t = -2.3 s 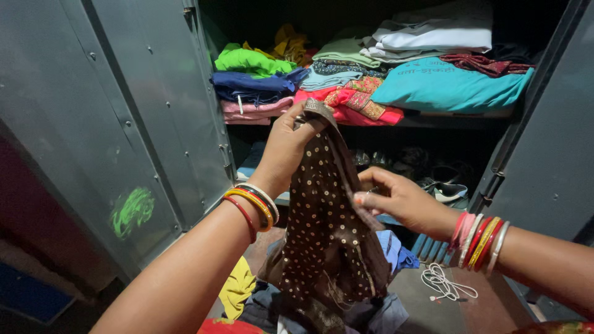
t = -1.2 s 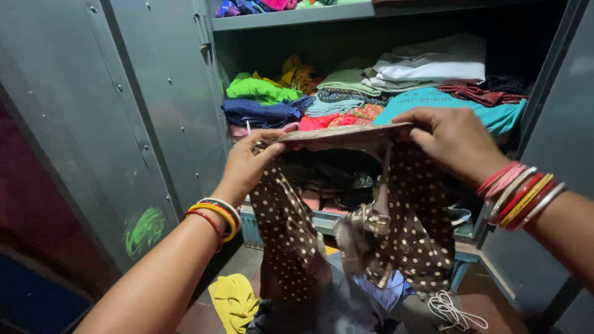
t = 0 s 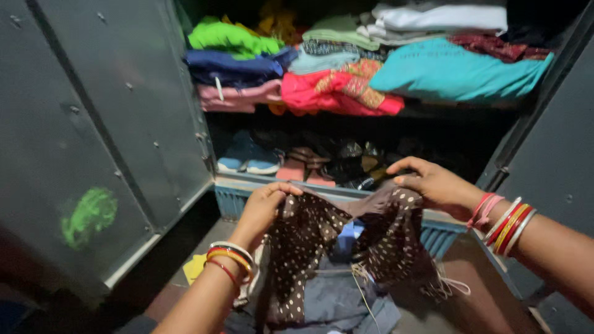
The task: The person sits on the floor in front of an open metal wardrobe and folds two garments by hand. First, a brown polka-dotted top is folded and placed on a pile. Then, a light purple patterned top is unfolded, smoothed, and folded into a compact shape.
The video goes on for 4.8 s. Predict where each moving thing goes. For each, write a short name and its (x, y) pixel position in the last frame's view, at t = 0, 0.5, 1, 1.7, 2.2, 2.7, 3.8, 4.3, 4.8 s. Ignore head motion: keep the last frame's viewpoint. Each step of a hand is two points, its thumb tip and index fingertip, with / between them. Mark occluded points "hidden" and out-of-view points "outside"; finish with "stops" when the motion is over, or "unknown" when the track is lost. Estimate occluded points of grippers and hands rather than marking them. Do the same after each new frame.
brown polka-dotted top: (343, 223) (347, 255) (340, 251) (340, 258) (333, 258) (350, 255) (340, 270) (339, 271) (335, 268)
left hand: (285, 194)/(298, 195) (298, 239)/(302, 240) (283, 231)/(291, 231) (264, 226)/(268, 219) (354, 249)/(345, 227) (318, 227)/(327, 221) (328, 245)/(329, 233) (274, 241)/(267, 249) (312, 232)/(309, 228)
right hand: (398, 182)/(391, 179) (387, 221)/(380, 217) (407, 229)/(402, 228) (408, 213)/(401, 214) (377, 209)/(372, 213) (393, 207)/(388, 212) (392, 204)/(390, 208) (397, 213)/(397, 219) (378, 222)/(374, 219)

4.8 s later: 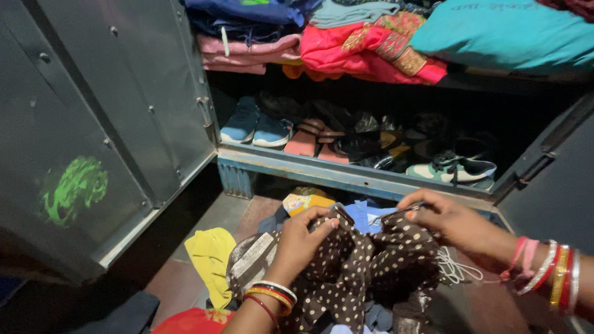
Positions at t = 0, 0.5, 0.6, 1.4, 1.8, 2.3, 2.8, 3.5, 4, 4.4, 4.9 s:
brown polka-dotted top: (357, 264) (354, 240) (360, 245) (420, 268) (379, 228) (377, 223) (390, 231) (384, 231) (396, 237) (384, 232) (416, 213)
left hand: (334, 222)/(328, 217) (282, 183)/(279, 166) (294, 187)/(302, 167) (450, 200)/(449, 167) (358, 104)/(380, 107) (367, 99)/(383, 110) (381, 122)/(400, 131) (382, 105)/(406, 110) (348, 108)/(368, 113) (368, 120)/(387, 123) (361, 134)/(378, 121)
right hand: (410, 215)/(403, 210) (431, 192)/(416, 190) (427, 193)/(410, 193) (436, 188)/(437, 177) (425, 236)/(412, 222) (443, 210)/(431, 199) (457, 198)/(450, 175) (450, 213)/(445, 195) (488, 199)/(473, 188) (470, 183)/(468, 175) (545, 132)/(547, 117)

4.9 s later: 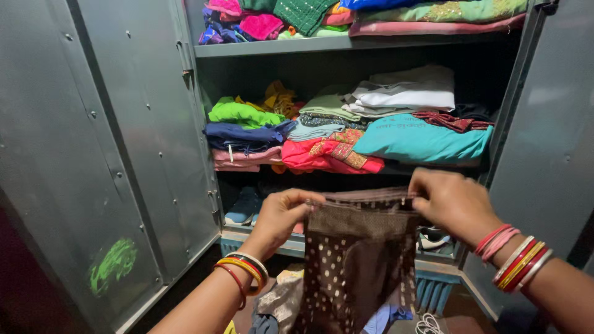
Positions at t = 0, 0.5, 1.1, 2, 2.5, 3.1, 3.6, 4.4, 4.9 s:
brown polka-dotted top: (353, 260) (335, 239) (388, 216) (320, 276) (298, 303) (310, 320) (330, 308) (340, 299) (333, 302)
left hand: (311, 209)/(320, 201) (302, 182)/(305, 173) (332, 180)/(338, 172) (288, 250)/(307, 242) (258, 295)/(279, 279) (299, 306)/(317, 300) (303, 302)/(318, 295) (314, 288)/(322, 284) (307, 286)/(314, 282)
right hand: (419, 202)/(419, 193) (406, 173)/(394, 172) (419, 146)/(402, 125) (358, 244)/(352, 224) (368, 265)/(365, 265) (357, 267)/(354, 273) (363, 247)/(360, 230) (394, 249)/(391, 250) (395, 248)/(392, 246)

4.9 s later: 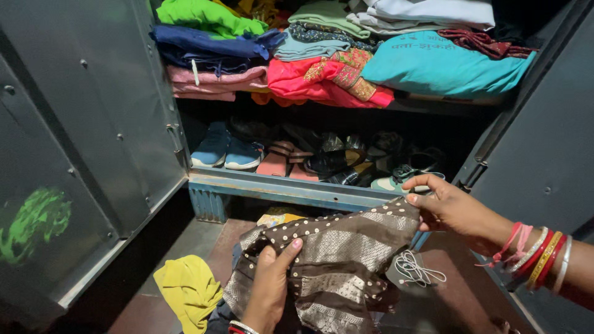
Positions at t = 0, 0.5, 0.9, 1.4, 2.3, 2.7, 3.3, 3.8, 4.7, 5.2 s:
brown polka-dotted top: (329, 260) (328, 258) (324, 226) (354, 206) (341, 217) (303, 225) (316, 288) (356, 262) (359, 175) (402, 168)
left hand: (299, 242)/(306, 236) (307, 246)/(310, 237) (296, 201)/(284, 196) (311, 198)/(285, 154) (353, 236)/(368, 223) (271, 229)/(277, 221) (325, 268)/(335, 261) (297, 237)/(309, 208) (361, 301)/(374, 285) (256, 219)/(267, 218)
right hand: (408, 196)/(401, 194) (408, 210)/(399, 209) (412, 173)/(405, 168) (418, 169)/(417, 138) (409, 181)/(394, 171) (389, 263)/(373, 253) (342, 303)/(304, 242) (347, 241)/(339, 220) (392, 139)/(374, 140) (429, 139)/(421, 132)

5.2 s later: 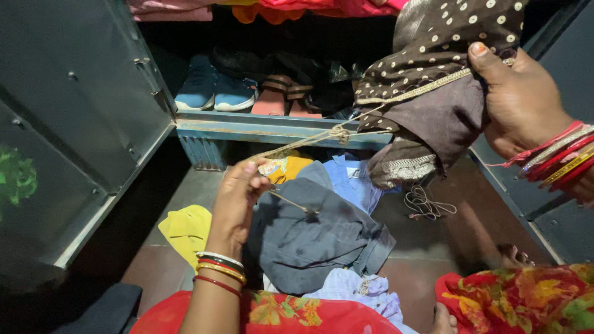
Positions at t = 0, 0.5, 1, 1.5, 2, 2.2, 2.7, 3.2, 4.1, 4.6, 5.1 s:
brown polka-dotted top: (432, 93) (416, 105) (390, 151) (417, 110) (438, 136) (442, 126) (474, 48) outside hidden hidden outside
light purple patterned top: (360, 293) (360, 293) (360, 293) (360, 293) (360, 293) (368, 299) (346, 208) (403, 182) outside (533, 256) (387, 171)
left hand: (251, 167)/(264, 166) (282, 142)/(296, 133) (373, 100)/(391, 70) (329, 163)/(333, 155) (328, 266)/(328, 257) (332, 274)/(332, 260) (302, 29)/(319, 18) outside unknown
right hand: (475, 46)/(461, 40) (434, 71)/(423, 64) (389, 110)/(374, 90) (431, 79)/(427, 42) (448, 105)/(442, 54) (465, 96)/(461, 48) outside outside unknown

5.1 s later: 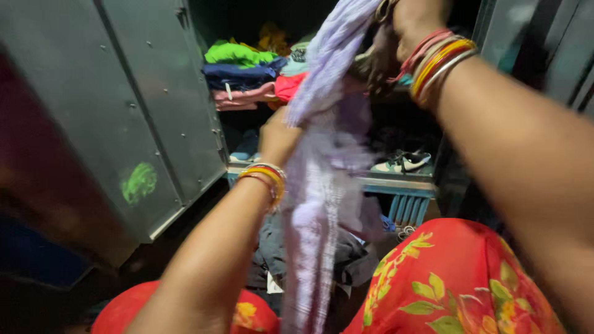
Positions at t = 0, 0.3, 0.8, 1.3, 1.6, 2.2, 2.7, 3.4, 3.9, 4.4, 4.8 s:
brown polka-dotted top: (379, 56) (324, 95) (285, 153) (319, 160) (336, 133) (305, 198) hidden hidden (313, 202) (308, 200) (322, 205)
light purple patterned top: (320, 158) (257, 160) (235, 194) (241, 198) (237, 197) (236, 195) (295, 193) (295, 192) (248, 208) (260, 206) (264, 206)
left hand: (305, 121)/(296, 107) (218, 128)/(220, 118) (195, 186)/(193, 180) (205, 184)/(210, 180) (194, 180)/(202, 172) (191, 183)/(201, 172) (279, 188)/(279, 174) (262, 187)/(262, 182) (223, 202)/(223, 196) (238, 195)/(234, 189) (240, 192)/(239, 186)
right hand: outside (320, 80)/(319, 79) (285, 145)/(285, 146) (318, 148)/(318, 143) (337, 135)/(342, 119) (301, 224)/(289, 205) (306, 187)/(298, 187) (305, 188)/(301, 177) (326, 180)/(325, 174) (326, 223)/(309, 205) (341, 226)/(327, 209)

